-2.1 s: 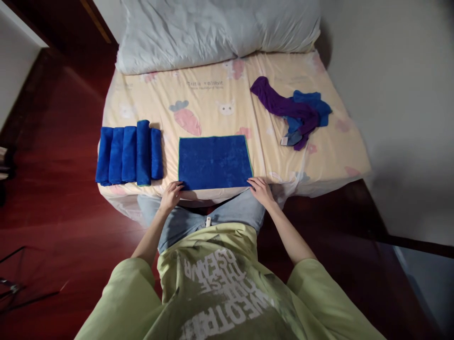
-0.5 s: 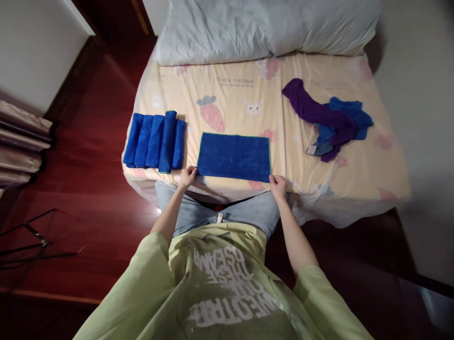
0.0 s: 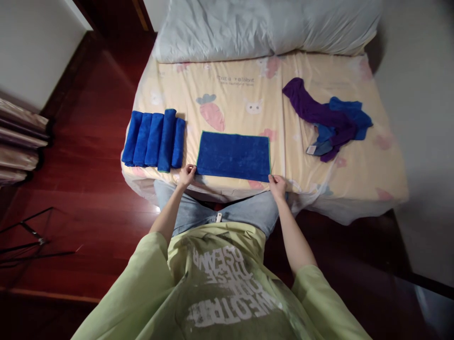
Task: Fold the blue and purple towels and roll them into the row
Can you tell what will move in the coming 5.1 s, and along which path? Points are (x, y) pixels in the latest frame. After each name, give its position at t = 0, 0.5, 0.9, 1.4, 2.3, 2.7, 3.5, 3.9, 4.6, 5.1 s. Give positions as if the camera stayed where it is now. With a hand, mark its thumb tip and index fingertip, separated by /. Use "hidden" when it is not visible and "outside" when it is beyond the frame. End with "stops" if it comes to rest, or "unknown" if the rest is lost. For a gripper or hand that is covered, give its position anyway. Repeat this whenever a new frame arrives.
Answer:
left hand: (195, 167)/(195, 168) (195, 167)/(195, 168) (195, 166)/(195, 167) (196, 167)/(195, 168) (197, 174)/(203, 170) (197, 173)/(203, 168) (192, 180)/(197, 178) (193, 174)/(192, 173) stops
right hand: (269, 174)/(269, 178) (270, 174)/(270, 178) (271, 173)/(271, 176) (269, 173)/(270, 177) (266, 183)/(264, 176) (268, 180)/(263, 174) (270, 187)/(266, 184) (270, 179)/(269, 180) stops

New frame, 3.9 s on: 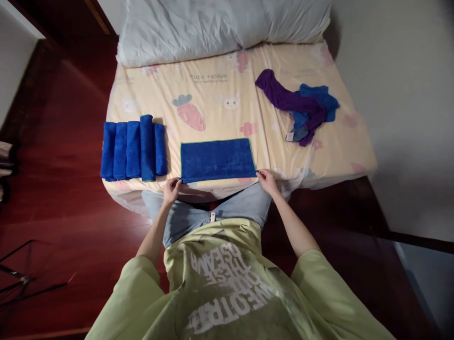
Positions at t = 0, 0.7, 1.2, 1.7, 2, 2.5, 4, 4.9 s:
right hand: (256, 172)/(256, 173) (254, 170)/(255, 172) (254, 170)/(256, 170) (256, 178)/(249, 172) (253, 176)/(249, 171) (256, 183)/(251, 178) (253, 171)/(256, 178) (252, 179)/(246, 170)

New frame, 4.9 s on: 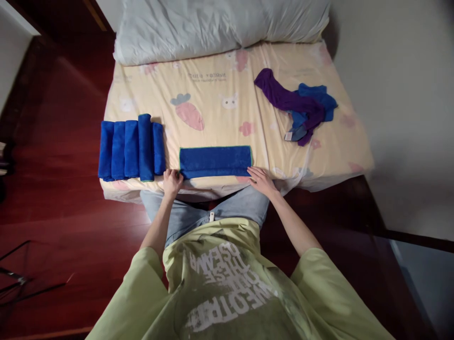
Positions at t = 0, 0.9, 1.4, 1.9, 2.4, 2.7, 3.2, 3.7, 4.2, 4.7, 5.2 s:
left hand: (179, 175)/(180, 172) (183, 181)/(189, 173) (179, 181)/(186, 174) (179, 171)/(178, 170) (179, 171)/(178, 169) (180, 174)/(183, 169) (180, 177)/(187, 171) (179, 177)/(182, 172) (178, 169)/(178, 168) (179, 167)/(178, 167) (185, 170)/(186, 162)
right hand: (250, 178)/(244, 169) (252, 177)/(244, 172) (252, 177)/(247, 173) (250, 169)/(250, 168) (248, 169)/(250, 170) (249, 173)/(245, 168) (249, 173)/(242, 169) (249, 174)/(246, 171) (248, 166)/(249, 164) (246, 165)/(249, 165) (241, 167)/(239, 159)

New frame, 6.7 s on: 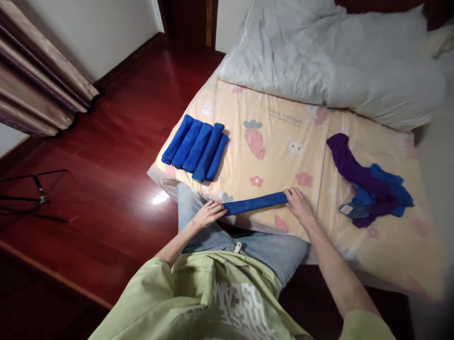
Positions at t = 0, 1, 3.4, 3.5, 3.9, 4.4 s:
blue towel with green trim: (255, 203) (197, 150) (207, 146) stops
purple towel: (360, 176) (360, 176) (304, 192) (280, 197) (284, 198) (273, 198)
left hand: (221, 214)/(227, 210) (189, 184)/(195, 176) (273, 207)/(271, 204) unknown
right hand: (290, 199)/(283, 195) (208, 125)/(209, 126) (287, 231)/(278, 223) (264, 247)/(255, 237) (323, 237)/(309, 226) (242, 230)/(234, 225)

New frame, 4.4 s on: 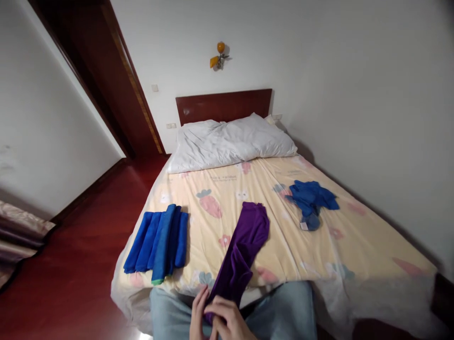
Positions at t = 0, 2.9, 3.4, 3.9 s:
purple towel: (240, 257) outside outside (260, 270)

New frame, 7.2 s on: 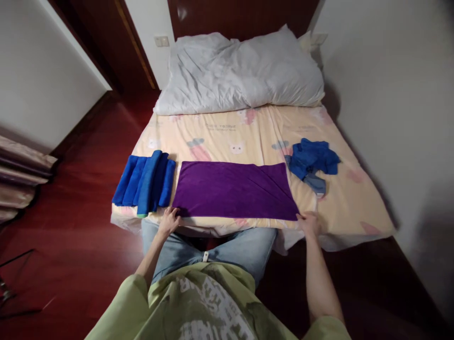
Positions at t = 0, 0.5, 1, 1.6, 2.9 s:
purple towel: (235, 190) (226, 190) (224, 188) (228, 186) (228, 186)
left hand: (177, 215)/(180, 211) (190, 166)/(191, 163) (186, 157)/(184, 159) (202, 167)/(197, 158) (186, 202)/(182, 192)
right hand: (297, 213)/(300, 213) (278, 170)/(277, 166) (285, 161)/(285, 160) (263, 165)/(272, 161) (289, 210)/(298, 204)

